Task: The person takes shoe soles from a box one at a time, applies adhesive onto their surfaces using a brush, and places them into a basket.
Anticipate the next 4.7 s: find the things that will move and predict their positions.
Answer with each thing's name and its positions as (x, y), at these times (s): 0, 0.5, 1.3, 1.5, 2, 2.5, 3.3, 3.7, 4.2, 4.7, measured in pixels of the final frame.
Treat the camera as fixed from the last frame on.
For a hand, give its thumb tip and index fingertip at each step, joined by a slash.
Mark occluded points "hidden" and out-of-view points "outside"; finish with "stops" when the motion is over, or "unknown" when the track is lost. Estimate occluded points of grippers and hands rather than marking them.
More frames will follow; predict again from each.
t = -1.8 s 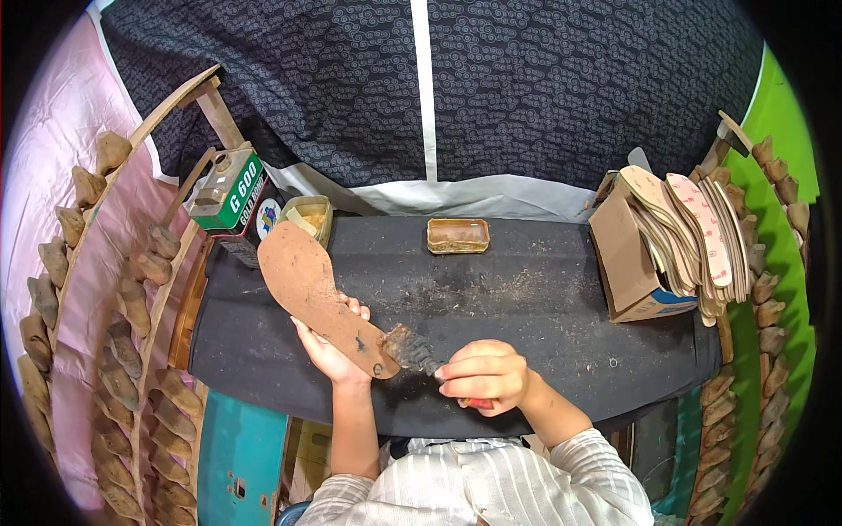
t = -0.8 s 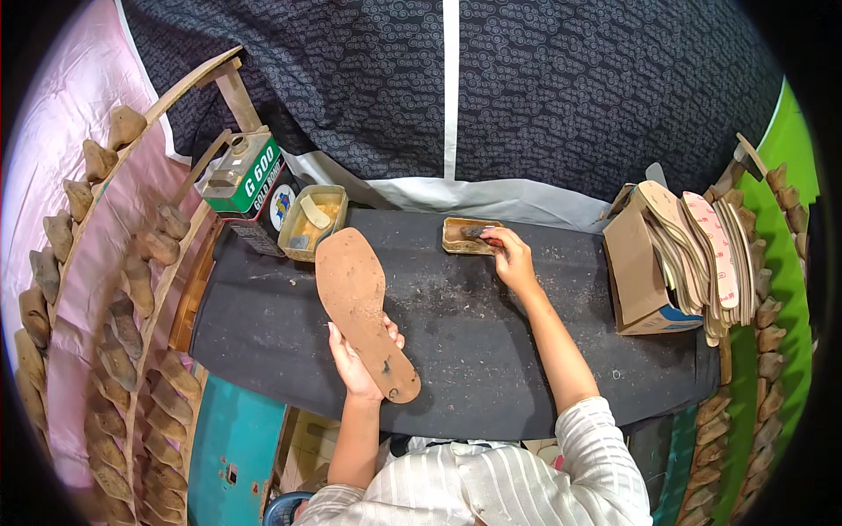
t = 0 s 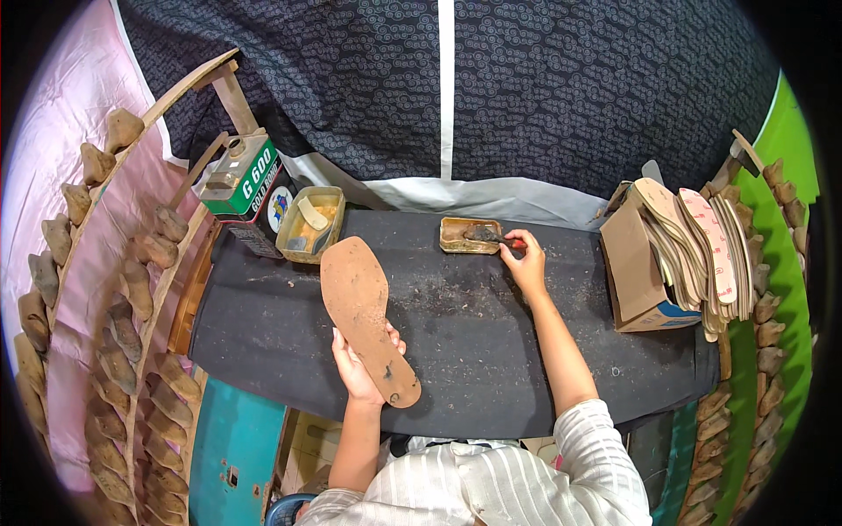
brown shoe sole: (364, 322) (367, 323) (393, 337) (388, 350) (373, 466) outside outside outside outside outside
left hand: (331, 329)/(375, 315) (335, 327)/(377, 313) (357, 344)/(406, 334) (358, 370)/(391, 353) (379, 495)/(353, 478) outside outside outside outside outside
right hand: (502, 246)/(508, 237) (502, 252)/(514, 237) (423, 306)/(413, 301) (415, 318)/(404, 314) (386, 441)/(372, 431) outside outside outside outside/(317, 523) outside

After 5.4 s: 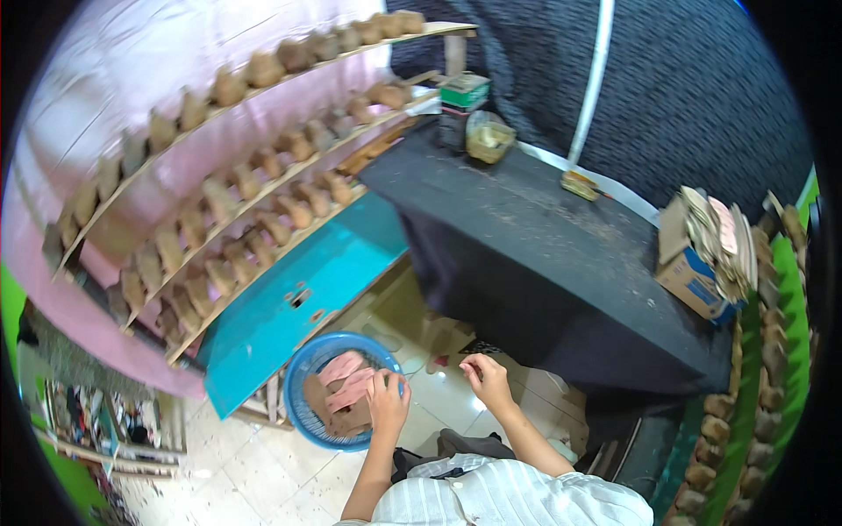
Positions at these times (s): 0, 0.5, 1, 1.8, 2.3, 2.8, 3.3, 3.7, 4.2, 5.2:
pink shoe sole with red print: (725, 226) (725, 226) (725, 226) (723, 225) (724, 224) (713, 217) (583, 218) (548, 195) (532, 191) (534, 198)
left hand: (407, 386)/(402, 381) (536, 347)/(532, 344) (599, 295)/(597, 291) (621, 271)/(621, 267) (622, 276)/(621, 272) (614, 285)/(614, 282) (578, 230)/(588, 227) (535, 195)/(553, 203) (514, 185)/(540, 202) (516, 192)/(542, 210)
right hand: (465, 365)/(468, 364) (603, 345)/(604, 345) (658, 298)/(659, 302) (716, 242)/(727, 229) (716, 240)/(726, 230) (707, 242)/(716, 229) (601, 263)/(602, 244) (601, 216)/(608, 199) (603, 205)/(613, 195) (597, 183)/(600, 173)

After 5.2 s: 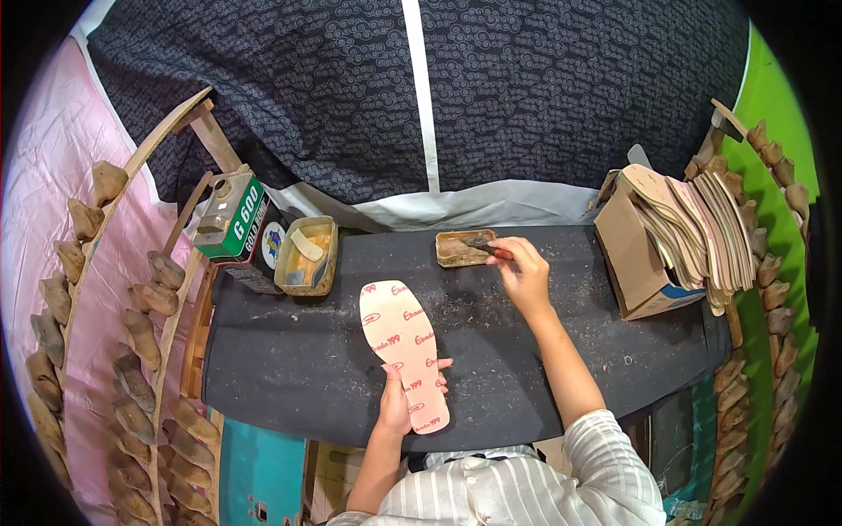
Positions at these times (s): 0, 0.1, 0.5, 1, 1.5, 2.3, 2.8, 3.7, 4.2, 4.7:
glue brush with red handle: (489, 249) (484, 264) (444, 323) (442, 333) (450, 335) (443, 369) (442, 371) (445, 386) (442, 391) (436, 386)
pink shoe sole with red print: (410, 354) (413, 353) (429, 347) (429, 349) (431, 354) (418, 340) (414, 343) (404, 341) (397, 338) (381, 333)
left hand: (380, 362)/(430, 349) (382, 360)/(432, 348) (405, 356)/(440, 343) (401, 358)/(434, 345) (408, 362)/(441, 351) (395, 352)/(437, 345) (394, 355)/(431, 341) (382, 348)/(432, 343) (374, 346)/(428, 340) (360, 345)/(409, 331)
right hand: (495, 257)/(496, 243) (492, 272)/(493, 259) (449, 360)/(454, 334) (449, 365)/(449, 346) (460, 360)/(460, 353) (461, 394)/(455, 386) (456, 400)/(451, 388) (458, 411)/(450, 399) (456, 416)/(448, 407) (452, 414)/(445, 405)

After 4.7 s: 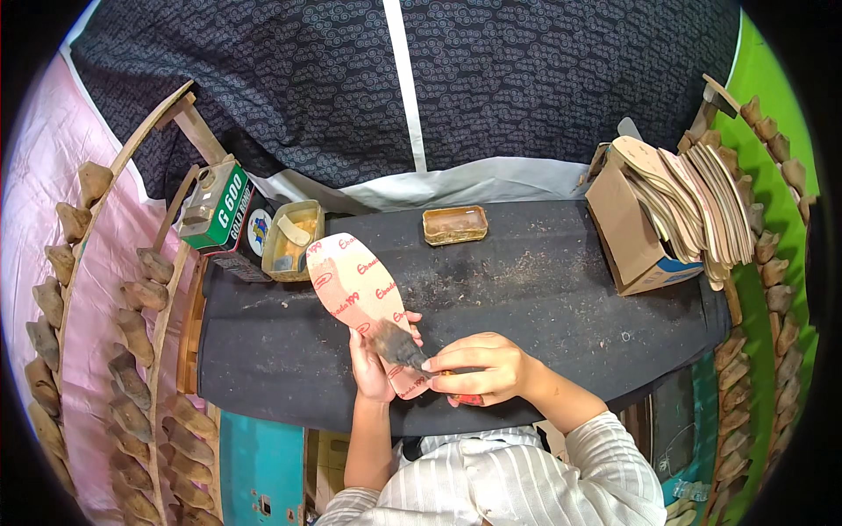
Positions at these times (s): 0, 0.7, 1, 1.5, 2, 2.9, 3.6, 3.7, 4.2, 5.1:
glue brush with red handle: (425, 364) (422, 369) (418, 362) (417, 368) (422, 378) (425, 378) (442, 377) (436, 380) (471, 318) (476, 222)
pink shoe sole with red print: (370, 313) (350, 305) (345, 300) (339, 301) (327, 304) (322, 309) (313, 314) (308, 313) (329, 311) (350, 311)
left hand: (349, 326)/(399, 310) (329, 321)/(367, 289) (325, 320)/(360, 284) (319, 318)/(352, 282) (307, 324)/(335, 284) (298, 329)/(326, 286) (286, 331)/(314, 286) (283, 332)/(310, 286) (299, 329)/(339, 290) (321, 330)/(375, 305)
right hand: (444, 394)/(436, 385) (442, 395)/(431, 386) (439, 395)/(430, 385) (442, 397)/(429, 389) (444, 401)/(430, 393) (443, 402)/(434, 391) (456, 403)/(448, 388) (454, 407)/(447, 390) (496, 320)/(484, 315) (496, 226)/(484, 216)

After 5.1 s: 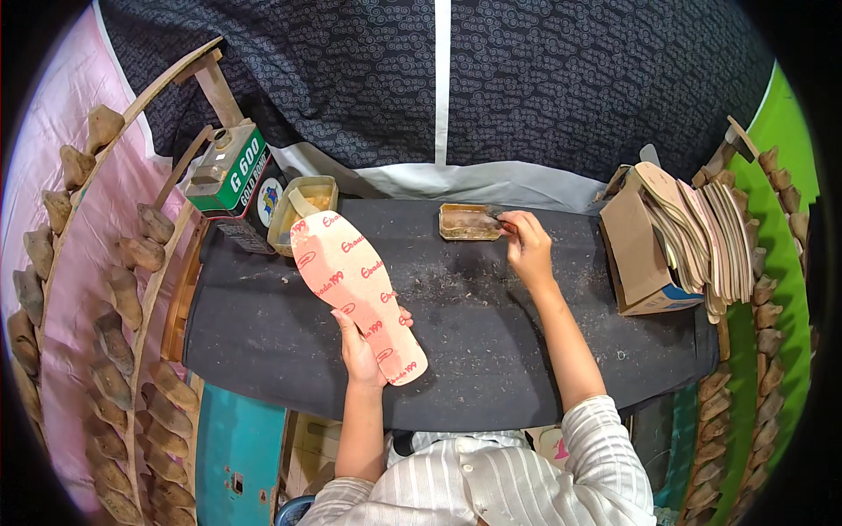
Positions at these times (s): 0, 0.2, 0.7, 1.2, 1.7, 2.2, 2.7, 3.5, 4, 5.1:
glue brush with red handle: (495, 222) (499, 242) (441, 387) (442, 390) (445, 389) (452, 383) (460, 377) (465, 365) (463, 358) (443, 370)
pink shoe sole with red print: (359, 296) (357, 292) (342, 280) (338, 285) (343, 287) (339, 293) (338, 293) (336, 291) (336, 288) (311, 299)
left hand: (327, 312)/(386, 293) (325, 305)/(379, 283) (313, 294)/(357, 263) (308, 298)/(351, 266) (312, 299)/(359, 271) (306, 306)/(354, 275) (306, 305)/(350, 272) (301, 304)/(350, 271) (303, 300)/(355, 270) (282, 316)/(325, 277)
right hand: (514, 229)/(505, 217) (513, 256)/(504, 243) (457, 416)/(450, 401) (455, 421)/(449, 402) (457, 415)/(452, 400) (463, 403)/(458, 391) (469, 399)/(465, 387) (473, 385)/(471, 371) (469, 385)/(469, 370) (453, 398)/(449, 382)

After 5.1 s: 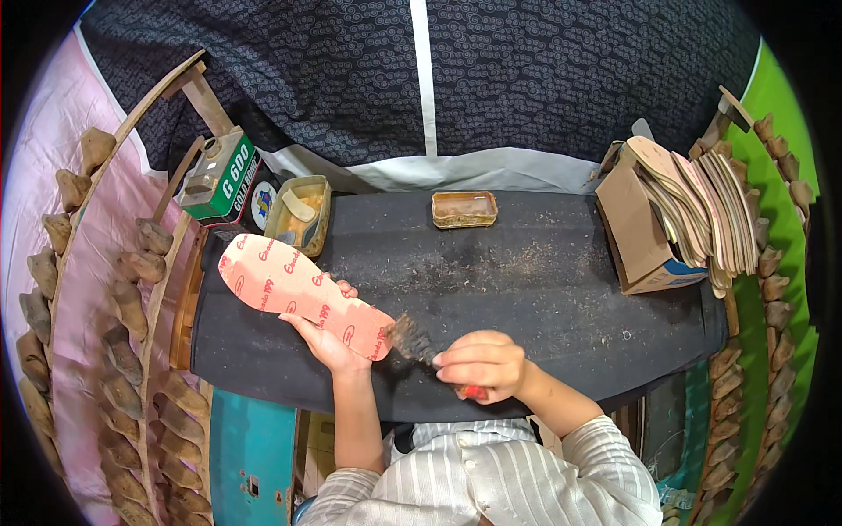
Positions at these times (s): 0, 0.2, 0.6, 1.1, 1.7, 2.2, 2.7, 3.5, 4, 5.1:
glue brush with red handle: (438, 359) (442, 364) (445, 354) (479, 292) (441, 313) (454, 317) (447, 346) (447, 340) (445, 340) (453, 332)
pink shoe sole with red print: (307, 296) (310, 298) (311, 297) (315, 297) (372, 284) (380, 284) (371, 284) (350, 288) (354, 289) (381, 287)
left hand: (279, 315)/(319, 273) (280, 315)/(319, 273) (283, 312)/(324, 273) (284, 312)/(325, 275) (337, 299)/(383, 274) (347, 295)/(385, 276) (338, 298)/(369, 274) (316, 302)/(360, 276) (318, 304)/(364, 279) (351, 302)/(383, 278)
right hand: (450, 387)/(445, 371) (453, 387)/(446, 372) (458, 388)/(450, 370) (499, 321)/(490, 307) (452, 345)/(450, 328) (464, 346)/(462, 329) (459, 368)/(452, 352) (460, 364)/(455, 348) (456, 365)/(451, 350) (463, 357)/(462, 342)

